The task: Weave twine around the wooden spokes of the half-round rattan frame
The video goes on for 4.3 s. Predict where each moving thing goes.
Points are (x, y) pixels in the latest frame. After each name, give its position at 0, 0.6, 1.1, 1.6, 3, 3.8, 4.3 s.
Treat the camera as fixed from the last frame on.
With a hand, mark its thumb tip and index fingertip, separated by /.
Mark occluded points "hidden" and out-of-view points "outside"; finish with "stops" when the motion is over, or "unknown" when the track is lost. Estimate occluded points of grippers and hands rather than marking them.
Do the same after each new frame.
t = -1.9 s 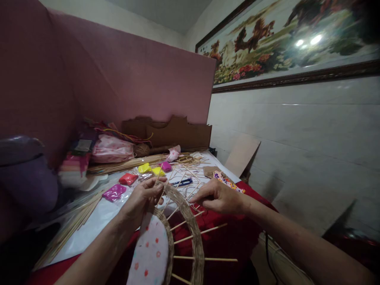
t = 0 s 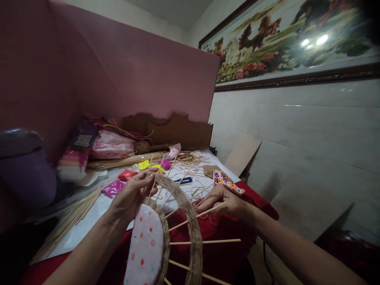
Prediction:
left hand: (156, 179)/(157, 169) (156, 180)/(158, 171) (153, 178)/(154, 169) (152, 178)/(154, 169) (167, 187)/(170, 182) (182, 212)/(183, 205) (181, 206)/(186, 206)
right hand: (207, 214)/(198, 208) (206, 216)/(196, 211) (206, 211)/(198, 208) (219, 209)/(204, 211) (202, 226)/(197, 228) (203, 224)/(199, 227) (203, 221)/(195, 221)

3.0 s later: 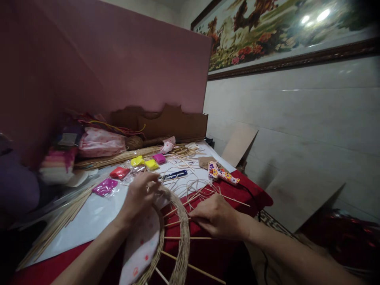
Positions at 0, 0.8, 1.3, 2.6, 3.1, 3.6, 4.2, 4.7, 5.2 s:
half-round woven frame with wooden spokes: (163, 231) (163, 233) (163, 226) (161, 222) (160, 221) (161, 221) (161, 222) (156, 224) (154, 225)
left hand: (159, 182)/(161, 177) (175, 207)/(177, 199) (173, 200)/(179, 200) (168, 200)/(184, 196) (164, 199)/(180, 191) (164, 197)/(182, 191) (175, 196)/(182, 190) (178, 195)/(177, 184) (177, 194)/(176, 186)
right hand: (196, 219)/(191, 221) (196, 217)/(192, 220) (195, 215)/(188, 215) (193, 206)/(191, 209) (202, 214)/(193, 217) (203, 221)/(190, 220) (197, 224)/(186, 220) (197, 225)/(186, 223) (209, 234)/(190, 233)

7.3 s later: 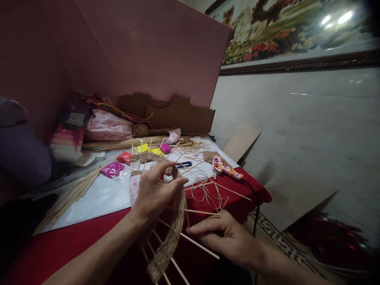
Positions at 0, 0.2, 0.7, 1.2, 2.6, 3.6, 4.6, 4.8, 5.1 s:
half-round woven frame with wooden spokes: (162, 206) (162, 206) (162, 206) (163, 201) (159, 202) (160, 200) (166, 201) (165, 200) (165, 196)
loose jute twine strand: (203, 196) (202, 196) (203, 193) (207, 198) (210, 209) (208, 208) (212, 208) (212, 208) (212, 205)
left hand: (183, 177)/(178, 164) (182, 177)/(178, 164) (185, 177)/(177, 163) (186, 178)/(174, 160) (180, 175)/(166, 163) (180, 177)/(173, 167) (180, 229)/(190, 219) (180, 226)/(192, 220) (182, 222)/(194, 216)
right hand: (200, 235)/(186, 234) (199, 237)/(183, 233) (199, 214)/(191, 213) (197, 231)/(195, 246) (217, 252)/(206, 243) (204, 245)/(192, 234) (202, 249)/(191, 246) (202, 249)/(194, 256) (206, 240)/(196, 248)

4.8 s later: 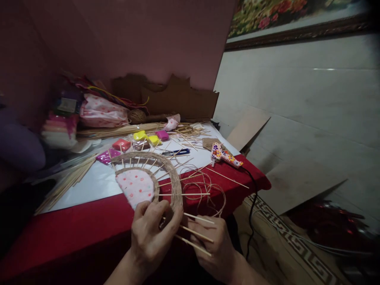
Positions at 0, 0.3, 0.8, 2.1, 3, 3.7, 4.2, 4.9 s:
half-round woven frame with wooden spokes: (156, 188) (155, 184) (157, 170) stops
loose jute twine strand: (205, 196) (205, 192) (201, 176) (197, 173) stops
left hand: (171, 211)/(182, 207) (172, 209)/(183, 203) (176, 187)/(187, 179) (174, 191)/(184, 187) (176, 192)/(181, 186) (175, 193)/(181, 186) (176, 194)/(183, 189) (176, 196)/(181, 192)
right hand: (192, 232)/(184, 238) (196, 226)/(185, 232) (187, 195)/(187, 191) (185, 187)/(183, 190) (184, 190)/(186, 195) (187, 189)/(187, 195) (189, 185)/(186, 190) (185, 189)/(185, 194)

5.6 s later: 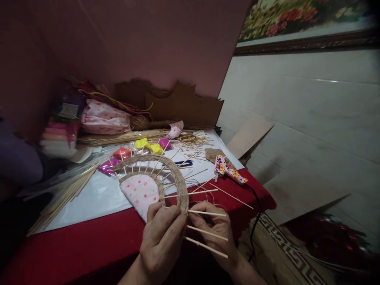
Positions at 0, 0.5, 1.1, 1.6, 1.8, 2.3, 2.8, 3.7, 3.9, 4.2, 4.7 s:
half-round woven frame with wooden spokes: (161, 190) (161, 191) (162, 190) (160, 190) (161, 191) (162, 189) (166, 183) (166, 185) (165, 185) (167, 184) (171, 182)
loose jute twine strand: (201, 198) (203, 208) (211, 209) (211, 207) (212, 206) (210, 208) (212, 208) (212, 215) (214, 220) (217, 223) (220, 225)
left hand: (182, 219)/(189, 216) (181, 220)/(190, 213) (180, 221)/(191, 214) (180, 221)/(188, 215) (180, 223)/(188, 214) (182, 217)/(189, 216) (181, 213)/(194, 218) (186, 217)/(198, 221) (186, 217)/(197, 222) (186, 220)/(197, 228) (189, 219)/(202, 219)
right hand: (189, 214)/(188, 220) (203, 209)/(199, 209) (223, 221)/(222, 226) (202, 238)/(186, 228) (197, 241)/(181, 224) (197, 239)/(181, 227) (205, 230)/(191, 220) (216, 247)/(208, 235) (227, 254)/(216, 244) (235, 254)/(225, 247) (213, 258)/(197, 249)

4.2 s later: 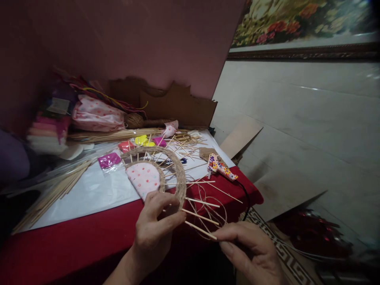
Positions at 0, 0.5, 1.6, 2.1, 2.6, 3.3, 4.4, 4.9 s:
half-round woven frame with wooden spokes: (161, 179) (165, 178) (167, 182) (166, 182) (165, 181) (163, 183) (151, 191) (132, 198)
loose jute twine strand: (208, 215) (211, 217) (209, 217) (211, 214) (215, 218) (218, 218) (191, 241) (144, 280)
left hand: (180, 212)/(190, 219) (183, 212)/(195, 212) (182, 213)/(192, 218) (184, 220)/(195, 218) (182, 217)/(192, 218) (175, 218)/(185, 219) (146, 245)/(149, 245) (96, 267)/(99, 270)
right hand: (224, 242)/(216, 236) (204, 246)/(189, 239) (193, 248)/(183, 231) (203, 231)/(189, 225) (218, 233)/(216, 231) (215, 239)/(214, 241) (203, 234)/(187, 235) (166, 212)/(153, 212)

